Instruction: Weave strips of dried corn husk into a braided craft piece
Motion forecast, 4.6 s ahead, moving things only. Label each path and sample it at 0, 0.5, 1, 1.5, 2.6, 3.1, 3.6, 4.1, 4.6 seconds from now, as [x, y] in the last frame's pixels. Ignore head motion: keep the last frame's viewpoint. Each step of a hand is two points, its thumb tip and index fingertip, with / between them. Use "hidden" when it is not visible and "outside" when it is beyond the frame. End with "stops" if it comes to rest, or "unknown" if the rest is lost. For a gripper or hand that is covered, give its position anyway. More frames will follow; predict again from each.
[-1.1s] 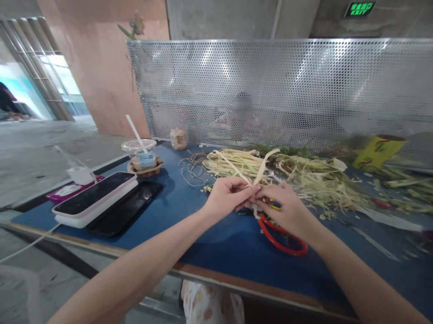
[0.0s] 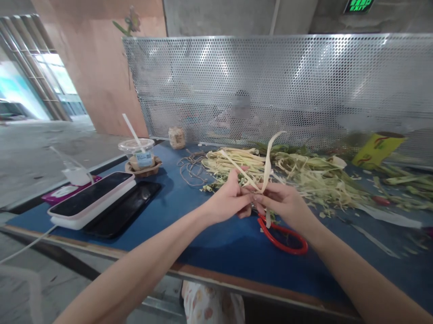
braided corn husk strips: [262, 191] [264, 189] [262, 187] [261, 185] [262, 185] [258, 187] [255, 187] [255, 185] [247, 183]
left hand: [261, 193]/[252, 172] [261, 190]/[261, 175] [258, 186]/[261, 187] [255, 181]/[261, 184] [262, 185]/[269, 191] [261, 190]/[260, 189] [258, 186]/[255, 185] [258, 190]/[256, 185] [253, 185]/[248, 181]
right hand: [255, 197]/[249, 194] [258, 192]/[254, 194] [258, 190]/[258, 198] [265, 181]/[260, 193] [262, 186]/[261, 184] [264, 186]/[263, 174] [262, 195]/[256, 196] [260, 186]/[262, 191] [259, 190]/[265, 177]

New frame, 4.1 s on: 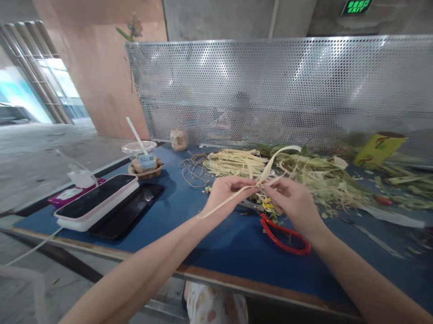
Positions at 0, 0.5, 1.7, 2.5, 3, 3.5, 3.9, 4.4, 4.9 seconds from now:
braided corn husk strips: [258, 186] [249, 184] [260, 190] [253, 194] [258, 190] [264, 192] [264, 192] [268, 201] [263, 195]
left hand: [261, 191]/[258, 186] [255, 186]/[250, 182] [264, 195]/[264, 199] [265, 197]/[262, 200] [265, 200]/[267, 201] [263, 198]/[272, 201] [264, 197]/[266, 207] [266, 201]/[262, 213] [259, 194]/[253, 207]
right hand: [262, 187]/[264, 192] [261, 191]/[267, 178] [264, 189]/[270, 185] [264, 196]/[257, 191] [265, 194]/[256, 194] [266, 192]/[275, 185] [262, 194]/[264, 190] [272, 192]/[270, 163] [277, 196]/[267, 194]

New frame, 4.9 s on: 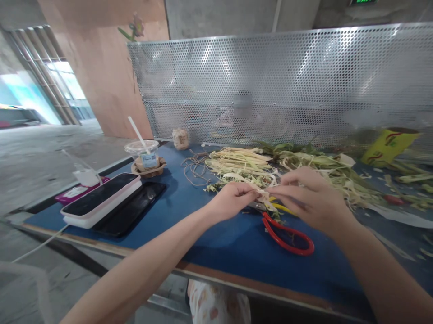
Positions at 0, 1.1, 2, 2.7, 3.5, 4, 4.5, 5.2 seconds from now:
braided corn husk strips: [265, 193] [262, 193] [260, 193] [261, 190] [264, 190] [262, 185] [267, 187] [268, 186]
left hand: [260, 192]/[255, 206] [261, 187]/[248, 204] [259, 187]/[247, 205] [260, 188]/[260, 201] [262, 187]/[261, 202] [258, 180]/[259, 191] [262, 185]/[270, 188] [266, 192]/[257, 168]
right hand: [279, 195]/[269, 193] [268, 200]/[267, 201] [269, 201]/[267, 206] [267, 197]/[264, 197] [264, 194]/[269, 190] [258, 199]/[260, 180] [259, 193]/[258, 192] [268, 189]/[265, 187]

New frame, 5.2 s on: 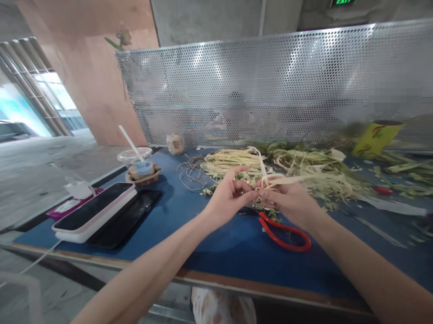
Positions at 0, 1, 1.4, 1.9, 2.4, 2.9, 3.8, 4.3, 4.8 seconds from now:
braided corn husk strips: [261, 186] [254, 183] [255, 185] [261, 187] [254, 188] [252, 188] [256, 186] stops
left hand: [259, 193]/[250, 169] [245, 180]/[254, 174] [255, 184]/[265, 184] [260, 187]/[261, 204] [259, 188]/[256, 196] [257, 189]/[255, 195] [253, 183]/[258, 171] [254, 186]/[260, 172] [259, 197]/[250, 171]
right hand: [260, 190]/[258, 188] [254, 191]/[260, 192] [259, 182]/[254, 185] [266, 180]/[268, 185] [258, 189]/[260, 194] [262, 195]/[267, 202] [255, 192]/[259, 172] [253, 193]/[256, 193] [256, 189]/[258, 190]

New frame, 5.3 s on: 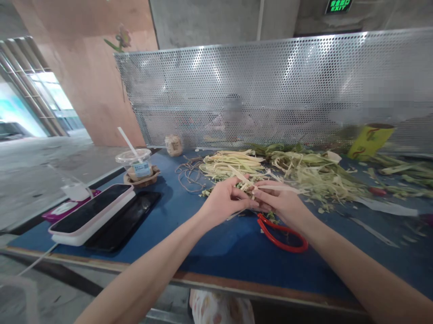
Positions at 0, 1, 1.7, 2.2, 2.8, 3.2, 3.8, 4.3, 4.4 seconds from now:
left hand: [258, 204]/[251, 178] [257, 196]/[256, 195] [253, 186]/[255, 194] [253, 194]/[254, 197] [251, 187]/[242, 166] [248, 188]/[238, 165] [247, 188]/[235, 164] [254, 197]/[243, 175] [255, 199]/[242, 173]
right hand: [254, 191]/[253, 189] [257, 187]/[263, 198] [262, 181]/[263, 188] [261, 194]/[266, 198] [252, 193]/[247, 191] [253, 191]/[253, 191] [254, 188]/[255, 192] [256, 188]/[257, 189] [257, 187]/[257, 189]

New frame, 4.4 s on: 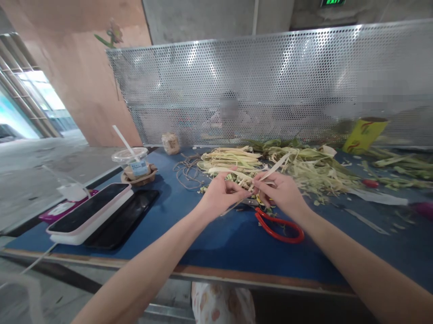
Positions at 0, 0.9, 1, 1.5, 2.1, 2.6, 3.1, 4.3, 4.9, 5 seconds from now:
braided corn husk strips: [252, 187] [250, 183] [246, 182] [241, 181] [247, 183] [248, 183] [245, 184] [245, 184] [248, 186] [249, 186]
left hand: [252, 193]/[239, 169] [249, 184]/[250, 186] [246, 182]/[248, 183] [246, 181]/[246, 180] [248, 185]/[246, 182] [250, 187]/[246, 181] [246, 184]/[245, 182] [249, 188]/[249, 182] [247, 190]/[250, 187] [250, 191]/[251, 189]
right hand: [254, 181]/[254, 184] [255, 181]/[259, 170] [255, 183]/[257, 171] [252, 198]/[242, 199] [253, 185]/[250, 185] [251, 182]/[262, 182] [256, 189]/[246, 185] [254, 185]/[250, 171] [257, 190]/[253, 191] [254, 190]/[254, 192]

